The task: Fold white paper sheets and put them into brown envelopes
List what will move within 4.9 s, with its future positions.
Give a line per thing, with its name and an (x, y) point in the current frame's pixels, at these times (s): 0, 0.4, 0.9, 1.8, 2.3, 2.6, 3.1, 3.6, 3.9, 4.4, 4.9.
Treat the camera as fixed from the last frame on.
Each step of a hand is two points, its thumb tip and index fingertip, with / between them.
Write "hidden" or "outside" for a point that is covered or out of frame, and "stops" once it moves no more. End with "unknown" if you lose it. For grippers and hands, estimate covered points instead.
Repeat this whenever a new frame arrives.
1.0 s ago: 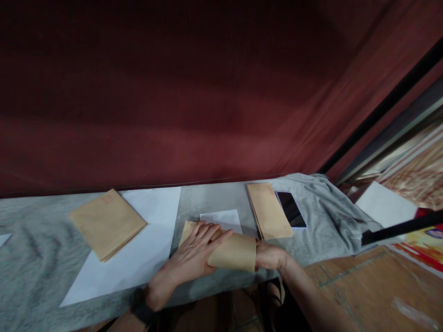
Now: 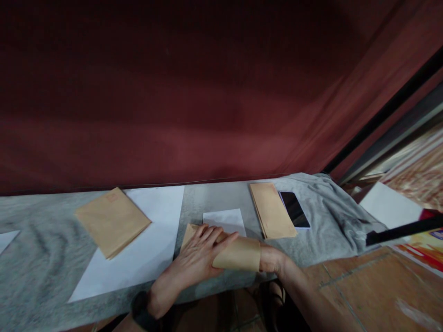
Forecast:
brown envelope: (222, 249) (191, 224) (186, 219) (188, 220) (187, 209) (185, 206) (191, 207) (199, 211) (205, 214) (207, 216) (208, 217)
folded white paper: (224, 223) (224, 223) (223, 227) (249, 199) (250, 199) (249, 202) (252, 205) (255, 208) (255, 216) (256, 213) (260, 212)
left hand: (219, 263)/(237, 236) (195, 236)/(200, 205) (189, 231)/(189, 199) (189, 236)/(192, 201) (195, 219)/(191, 193) (195, 215)/(188, 190) (199, 219)/(191, 192) (203, 223)/(198, 194) (209, 227)/(204, 197) (211, 229)/(211, 200) (211, 230)/(212, 200)
right hand: (235, 236)/(233, 240) (246, 221)/(244, 222) (235, 228)/(241, 221) (261, 208)/(260, 204) (263, 206)/(261, 210) (262, 211)/(256, 209) (261, 211)/(256, 213) (252, 215)/(251, 223) (241, 221)/(237, 229) (238, 217)/(234, 227) (242, 217)/(241, 214)

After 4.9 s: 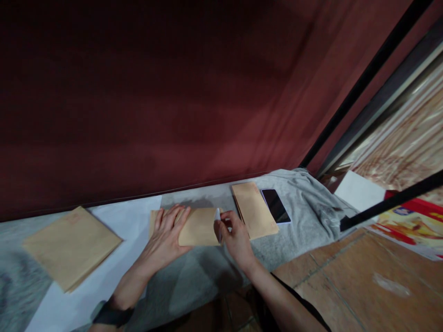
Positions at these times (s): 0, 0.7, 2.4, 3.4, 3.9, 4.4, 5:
brown envelope: (186, 227) (189, 229) (195, 211) (194, 221) stops
folded white paper: (218, 220) (222, 231) hidden hidden hidden hidden hidden
right hand: (220, 222)/(220, 220) (219, 220)/(221, 230) (212, 230)/(213, 227) (212, 243)/(204, 236) (212, 244)/(204, 236) (209, 244)/(202, 239) (211, 240)/(204, 238)

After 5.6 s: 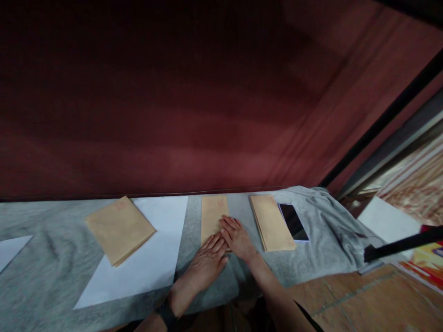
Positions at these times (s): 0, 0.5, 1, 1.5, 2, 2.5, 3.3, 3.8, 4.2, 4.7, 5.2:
brown envelope: (215, 222) (216, 222) (215, 223) (215, 223) (215, 223) (216, 223) (217, 222) (226, 209) (226, 217) (221, 227) (223, 227)
left hand: (224, 260)/(229, 244) (219, 254)/(228, 244) (214, 256)/(222, 241) (211, 254)/(221, 247) (210, 253)/(221, 247) (207, 253)/(218, 241) (207, 246)/(201, 222) (216, 232)/(214, 221) (223, 243)/(220, 234) (214, 252)/(207, 234) (213, 249)/(212, 233)
right hand: (224, 231)/(219, 222) (221, 213)/(222, 203) (219, 234)/(217, 221) (213, 222)/(208, 215) (223, 241)/(215, 238) (229, 258)/(221, 245) (223, 262)/(220, 247) (234, 231)/(229, 230) (227, 241)/(222, 242) (232, 247)/(224, 245) (223, 271)/(219, 247)

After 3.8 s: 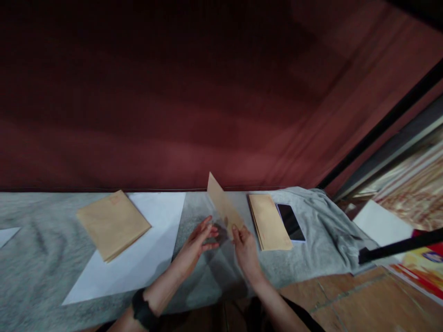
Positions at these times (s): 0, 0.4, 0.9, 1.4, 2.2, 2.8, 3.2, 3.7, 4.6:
brown envelope: (224, 207) (224, 215) (218, 225) stops
left hand: (213, 230)/(211, 218) (220, 241)/(216, 232) (210, 249)/(203, 231) (210, 246)/(208, 231) (231, 215)/(232, 205) (235, 241)/(237, 227) (236, 262)/(243, 243) (238, 287)/(240, 250) (227, 278)/(236, 256)
right hand: (231, 229)/(226, 228) (223, 239)/(218, 240) (229, 245)/(221, 243) (218, 269)/(215, 244) (234, 244)/(226, 249) (247, 235)/(238, 243) (247, 234)/(237, 239) (237, 238)/(227, 236) (219, 212)/(225, 202)

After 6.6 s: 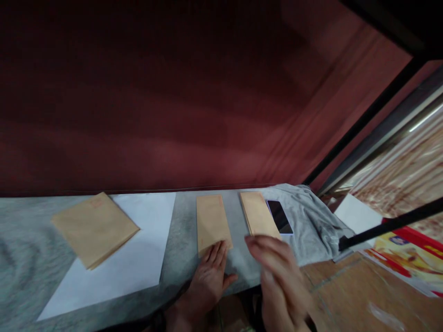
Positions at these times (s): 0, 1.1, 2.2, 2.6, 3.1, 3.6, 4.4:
left hand: (231, 273)/(229, 250) (212, 234)/(216, 219) (227, 238)/(230, 223) (226, 250)/(233, 234) (231, 275)/(233, 246) (228, 281)/(228, 252) (217, 285)/(215, 251)

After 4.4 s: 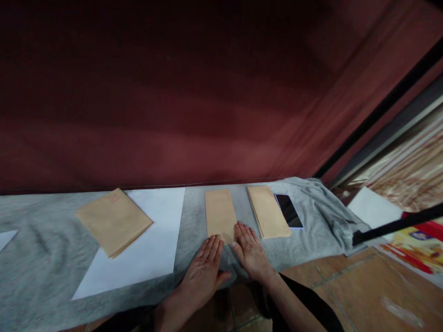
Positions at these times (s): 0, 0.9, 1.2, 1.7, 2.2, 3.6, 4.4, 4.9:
brown envelope: (220, 216) (219, 216) (220, 215) (221, 215) (219, 206) (218, 220) stops
left hand: (228, 276)/(225, 243) (226, 267)/(222, 242) (220, 255)/(217, 235) (212, 247)/(219, 238) (216, 235)/(222, 233) (206, 245)/(209, 235) (220, 225)/(224, 212) (227, 212)/(228, 201)
right hand: (233, 245)/(235, 226) (219, 215)/(225, 203) (224, 235)/(228, 220) (241, 242)/(237, 231) (243, 224)/(237, 223) (235, 240)/(232, 229) (226, 246)/(222, 231) (227, 249)/(218, 239)

